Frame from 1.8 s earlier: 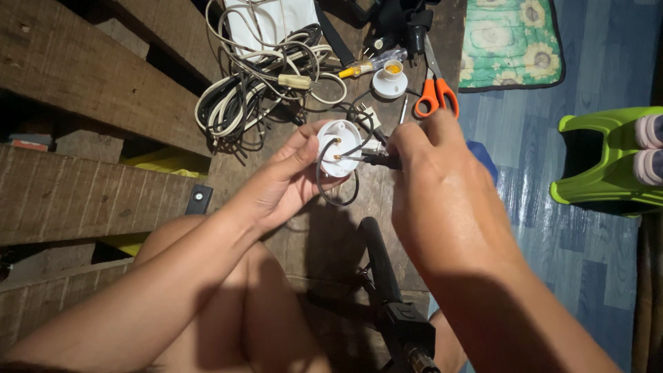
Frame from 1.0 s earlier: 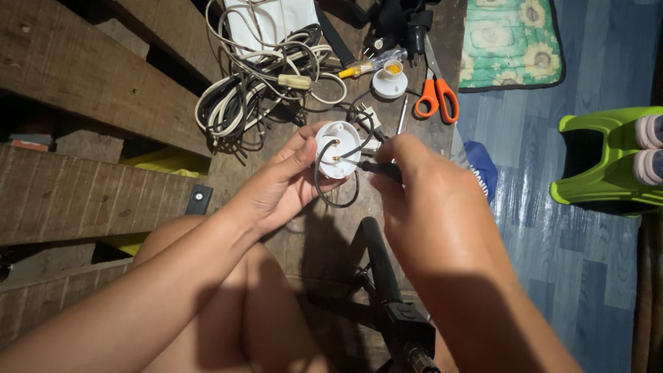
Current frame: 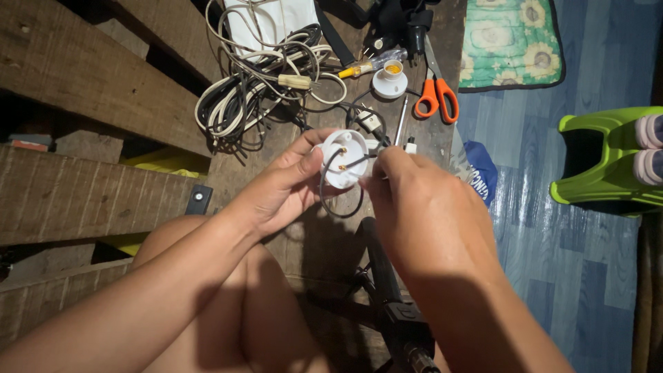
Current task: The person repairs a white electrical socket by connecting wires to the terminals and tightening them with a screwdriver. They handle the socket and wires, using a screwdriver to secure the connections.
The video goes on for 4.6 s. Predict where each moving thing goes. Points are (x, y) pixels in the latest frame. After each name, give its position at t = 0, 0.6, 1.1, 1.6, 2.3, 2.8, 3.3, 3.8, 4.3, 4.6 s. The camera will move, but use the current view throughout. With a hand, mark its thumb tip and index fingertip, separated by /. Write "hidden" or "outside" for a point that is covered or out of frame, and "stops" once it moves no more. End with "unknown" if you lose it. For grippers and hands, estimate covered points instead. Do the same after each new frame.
black-handled screwdriver: (379, 176) (369, 174) (367, 174) (373, 174) (354, 172) (364, 181) (370, 178) (372, 178) (373, 171) (369, 179)
left hand: (316, 150)/(338, 133) (304, 138)/(339, 127) (307, 143)/(342, 132) (304, 141)/(338, 130) (309, 151)/(338, 131) (312, 157)/(339, 124) (310, 158)/(337, 127) (314, 160)/(337, 131) (307, 153)/(338, 128) (307, 162)/(331, 130)
right hand: (370, 183)/(387, 181) (385, 193)/(382, 178) (386, 197)/(381, 179) (374, 210)/(360, 182) (378, 203)/(374, 183) (375, 187)/(395, 205) (378, 183)/(401, 187) (380, 181)/(387, 174) (401, 189)/(390, 170) (370, 182)/(384, 180)

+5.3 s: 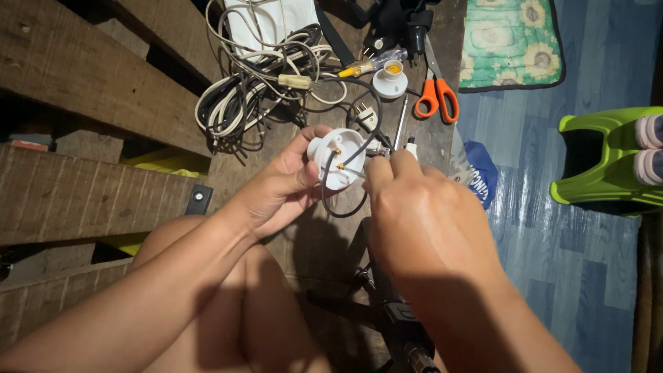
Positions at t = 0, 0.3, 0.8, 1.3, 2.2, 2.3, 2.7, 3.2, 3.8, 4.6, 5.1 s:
white lamp socket with black wires: (339, 157) (338, 159) (338, 157) (342, 169) (343, 194) (343, 194) (343, 194) (343, 194) hidden hidden hidden
white lamp socket with black wires: (390, 81) (390, 81) (390, 81) (390, 81) (390, 81) (390, 81) (390, 81) (381, 23) (363, 159) (387, 159) (386, 163)
black-handled screwdriver: (363, 177) (367, 185) (351, 171) (426, 213) (538, 276) (560, 289) (630, 341) (611, 342) (434, 203) (426, 187) (421, 189)
left hand: (310, 160)/(333, 129) (312, 166)/(330, 133) (308, 158)/(334, 129) (309, 160)/(338, 143) (339, 160)/(351, 153) (344, 135)/(353, 126) (392, 86)/(405, 48) (374, 39)/outside (327, 126)/(375, 138) (360, 133)/(401, 145) (367, 152)/(392, 132)
right hand: (386, 214)/(386, 190) (366, 176)/(381, 206) (388, 206)/(382, 188) (402, 201)/(401, 228) (550, 294)/(542, 291) (574, 312)/(567, 308) (613, 333)/(605, 322) (589, 319)/(590, 298) (430, 216)/(440, 204) (422, 195)/(435, 187) (432, 194)/(438, 207)

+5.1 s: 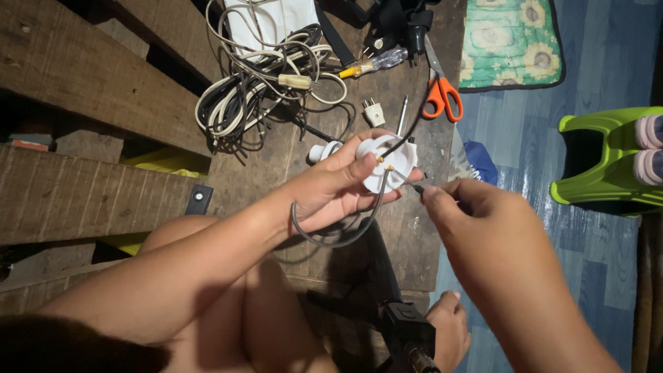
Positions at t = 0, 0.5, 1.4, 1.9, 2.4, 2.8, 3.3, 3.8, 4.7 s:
white lamp socket with black wires: (385, 164) (380, 152) (374, 152) (376, 148) (375, 146) (380, 150) (384, 153) (385, 160) (384, 166)
black-handled screwdriver: (421, 190) (416, 171) (391, 161) (406, 159) (402, 159) (413, 167) (414, 170) (406, 173) (410, 161)
left hand: (366, 153)/(392, 133) (357, 138)/(388, 129) (346, 135)/(383, 124) (345, 124)/(393, 133) (342, 125)/(393, 133) (349, 133)/(392, 130) (351, 139)/(389, 131) (354, 155)/(391, 133) (359, 159)/(390, 132)
right hand: (431, 195)/(438, 207) (436, 190)/(442, 185) (408, 193)/(418, 193) (424, 173)/(432, 176) (422, 175)/(432, 173) (416, 174)/(441, 177) (435, 183)/(435, 170) (402, 180)/(412, 171) (399, 166)/(416, 163)

